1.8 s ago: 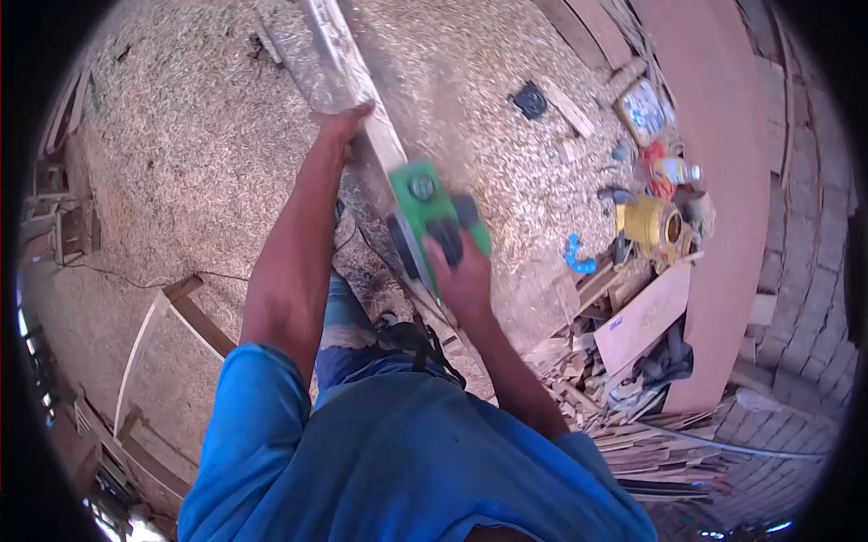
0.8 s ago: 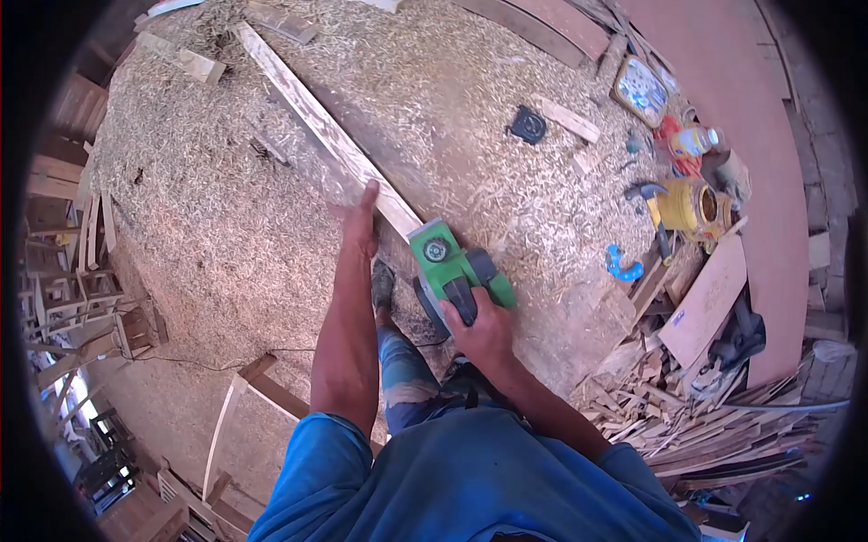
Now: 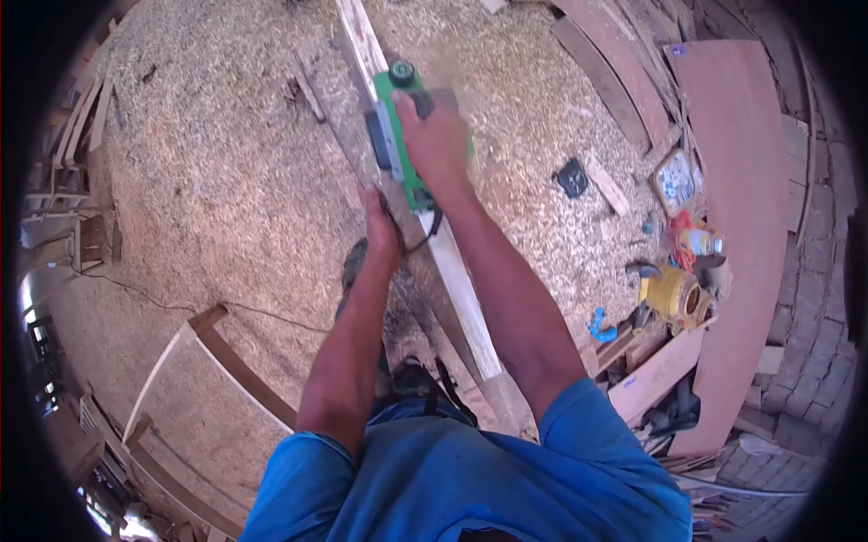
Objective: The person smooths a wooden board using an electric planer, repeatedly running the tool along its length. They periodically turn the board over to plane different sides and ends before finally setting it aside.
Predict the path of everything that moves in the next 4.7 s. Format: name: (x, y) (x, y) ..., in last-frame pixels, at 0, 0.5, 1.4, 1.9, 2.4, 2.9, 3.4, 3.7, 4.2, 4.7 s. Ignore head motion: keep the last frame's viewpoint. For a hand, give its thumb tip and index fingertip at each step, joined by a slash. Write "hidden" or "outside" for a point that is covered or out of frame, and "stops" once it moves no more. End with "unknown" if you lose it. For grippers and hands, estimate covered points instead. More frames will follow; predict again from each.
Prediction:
green electric planer: (410, 129) (506, 392) (479, 294) (426, 178) (416, 177) (499, 389) (480, 303) (452, 227) (411, 157) (507, 388)
long pale wooden board: (431, 224) (424, 209) (419, 173) (394, 108) (394, 108) (429, 215) (417, 175) (408, 147) (408, 147) (424, 208)
left hand: (363, 186)/(384, 179) (411, 181)/(364, 177) (393, 183)/(373, 182) (365, 190)/(387, 178) (367, 187)/(387, 178) (415, 189)/(374, 173) (411, 187)/(380, 176) (365, 188)/(390, 179) (364, 187)/(379, 178) (410, 185)/(370, 176)
right hand: (395, 99)/(419, 107) (500, 423)/(514, 413) (464, 318)/(487, 315) (415, 172)/(437, 179) (410, 162)/(429, 157) (488, 417)/(507, 410) (462, 326)/(484, 326) (435, 240)/(461, 239) (398, 138)/(421, 140) (496, 418)/(516, 408)

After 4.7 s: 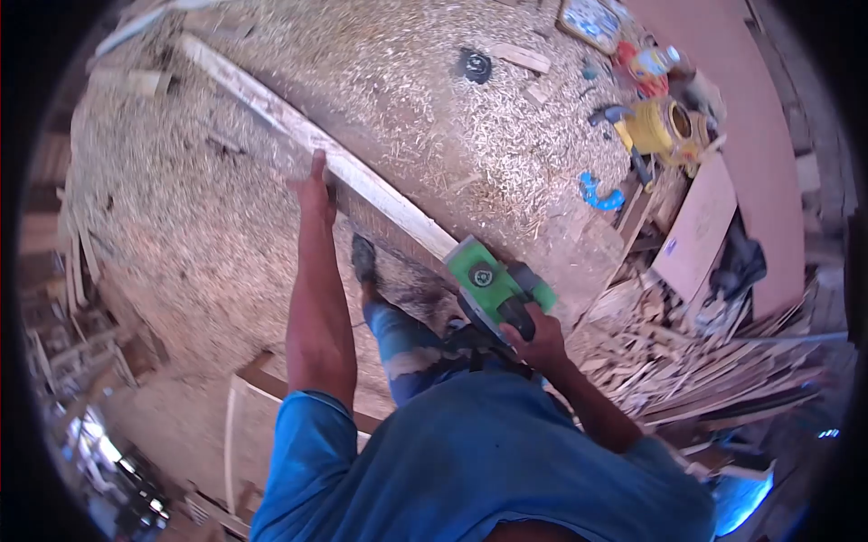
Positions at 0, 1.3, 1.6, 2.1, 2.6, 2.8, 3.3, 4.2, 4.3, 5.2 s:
green electric planer: (496, 291) (296, 137) (480, 283) (444, 247) (297, 131) (239, 95) (304, 142) (428, 221) (387, 186) (252, 101)
long pale wooden board: (346, 167) (360, 196) (331, 173) (308, 139) (155, 94) (155, 94) (155, 94) (321, 143) (308, 134) (342, 157)
left hand: (321, 155)/(300, 169) (287, 174)/(309, 162) (323, 154)/(296, 175) (323, 154)/(293, 174) (282, 173)/(306, 161) (294, 175)/(301, 174) (292, 173)/(309, 163) (320, 152)/(293, 174) (316, 154)/(295, 174) (290, 177)/(303, 176)
right hand: (498, 330)/(519, 311) (276, 129)/(302, 120) (486, 322)/(501, 300) (440, 284)/(466, 269) (278, 138)/(311, 131) (216, 90)/(247, 85) (284, 131)/(306, 122) (420, 251)/(446, 238) (377, 212)/(407, 202) (222, 88)/(248, 78)

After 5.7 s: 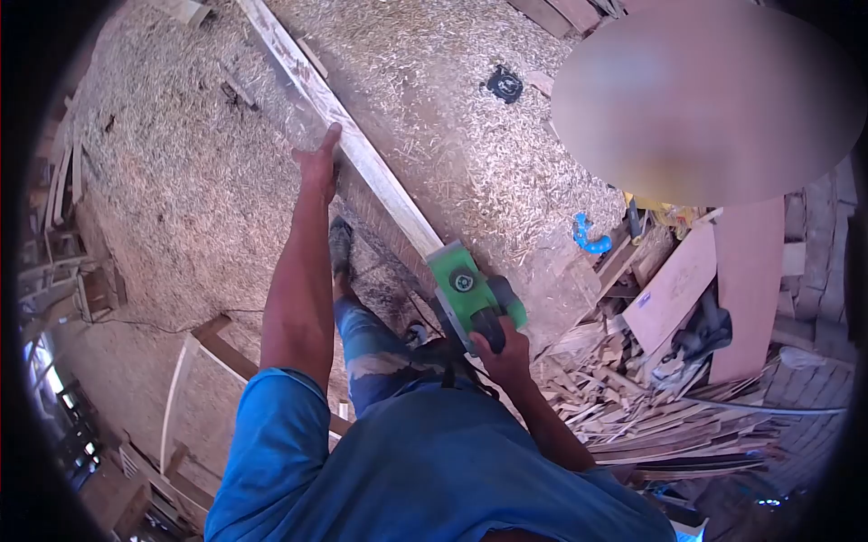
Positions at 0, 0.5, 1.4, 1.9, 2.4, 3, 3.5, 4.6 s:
green electric planer: (473, 301) (386, 165) (264, 19) (448, 269) (395, 195) (257, 27) (354, 142) (302, 66)
long pale wooden board: (358, 146) (333, 114) (322, 94) (358, 147) (337, 119) (329, 100) stops
left hand: (339, 128)/(300, 145) (323, 128)/(300, 144) (304, 136)/(300, 153) (340, 124)/(303, 145) (322, 131)/(305, 149) (302, 146)/(301, 156) (299, 136)/(308, 138) (308, 152)/(318, 155)
right hand: (467, 337)/(486, 323) (370, 182)/(401, 183) outside (445, 307)/(465, 289) (381, 220)/(412, 215) (234, 9)/(264, 9) (347, 140)/(362, 132) (282, 57)/(317, 61)

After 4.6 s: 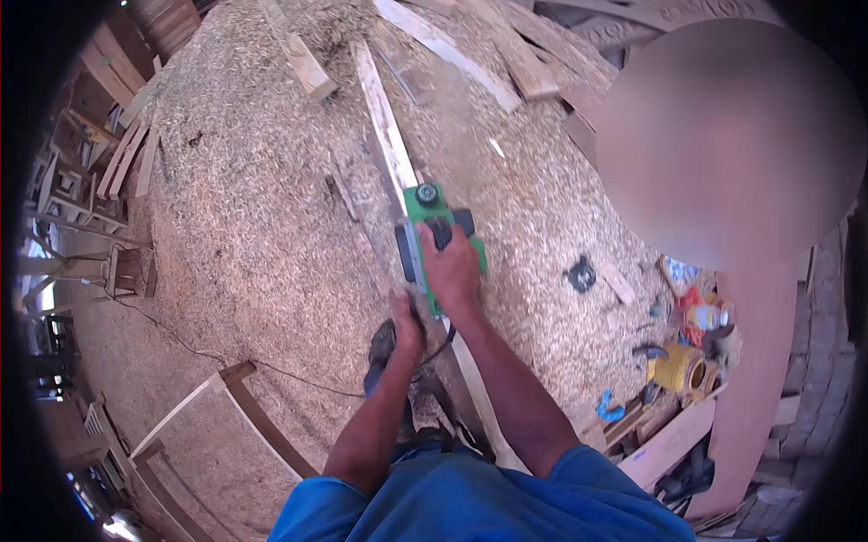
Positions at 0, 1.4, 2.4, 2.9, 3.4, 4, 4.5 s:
green electric planer: (435, 243) (498, 412) (373, 125) (477, 369) (502, 423) (433, 241) (469, 350)
long pale wooden board: (406, 182) (433, 274) (439, 247) (439, 247) (440, 272) (414, 215) (414, 215)
left hand: (402, 293)/(404, 289) (441, 296)/(394, 292) (406, 291)/(389, 289) (420, 284)/(396, 286) (442, 293)/(391, 291) (404, 286)/(392, 285) (416, 285)/(406, 281)
right hand: (421, 229)/(447, 237) (485, 431)/(504, 427) (347, 91)/(372, 105) (472, 377)/(488, 366) (496, 442)/(510, 439) (422, 218)/(441, 222) (466, 355)/(478, 345)

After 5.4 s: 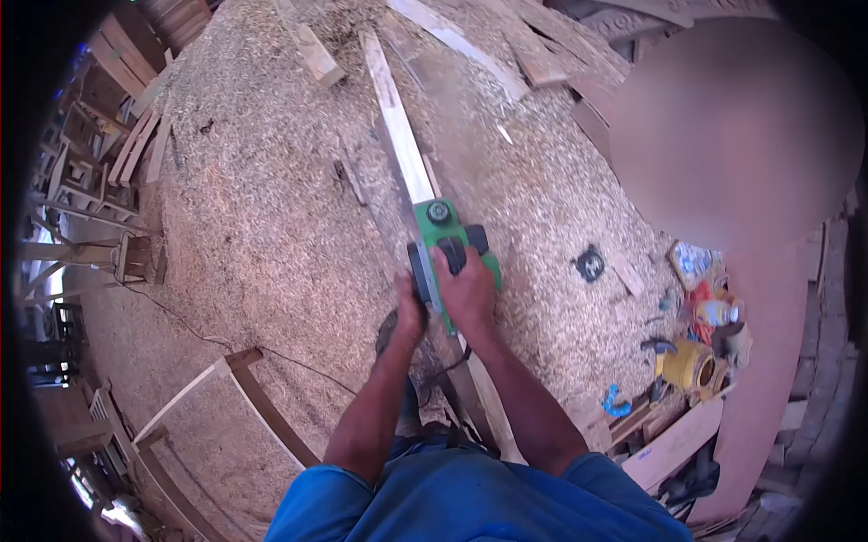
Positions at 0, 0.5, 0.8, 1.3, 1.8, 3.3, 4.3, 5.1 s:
green electric planer: (448, 257) (383, 106) (427, 214) (515, 439) (474, 318) (452, 326) (392, 152) (425, 257)
long pale wooden board: (420, 192) (420, 192) (420, 192) (453, 289) (438, 246) (430, 239) (443, 262) (470, 346)
left hand: (404, 273)/(420, 266) (413, 274)/(399, 272) (403, 272)/(411, 265) (446, 279)/(399, 273) (406, 269)/(426, 266) (475, 445)/(504, 421) (488, 404)/(496, 396) (489, 405)/(499, 396)
right hand: (434, 253)/(458, 259) (366, 74)/(391, 83) (413, 189)/(436, 188) (507, 463)/(519, 460) (462, 333)/(484, 333) (444, 325)/(465, 323) (379, 115)/(403, 129) (423, 242)/(438, 249)

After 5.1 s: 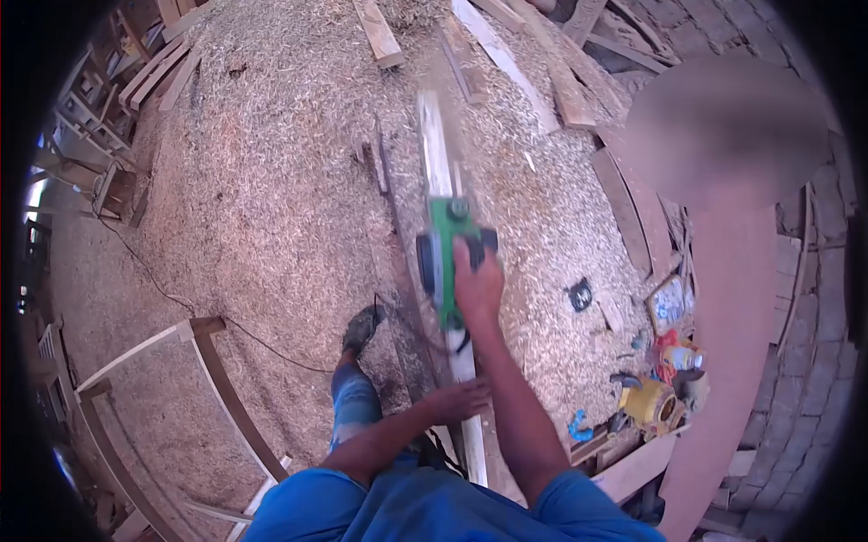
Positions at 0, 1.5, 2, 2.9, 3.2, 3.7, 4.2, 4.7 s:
green electric planer: (456, 256) (429, 117) (479, 424) (444, 189) (432, 126) (426, 81) (492, 322) (544, 480)
long pale wooden board: (461, 352) (454, 272) (456, 327) (453, 296) (450, 257) (447, 221) (442, 215) (445, 231)
left hand: (473, 412)/(483, 404) (471, 421)/(480, 409) (466, 517)/(481, 501) (482, 373)/(489, 356) (481, 366)/(487, 348) (481, 364)/(493, 347) (413, 295)/(395, 305) (469, 225)/(435, 217)
right hand: (461, 241)/(467, 251) (428, 70)/(442, 93) (479, 441)/(487, 437) (445, 161)/(457, 177) (433, 85)/(447, 107) (424, 41)/(438, 60) (497, 340)/(507, 333) (555, 475)/(552, 479)

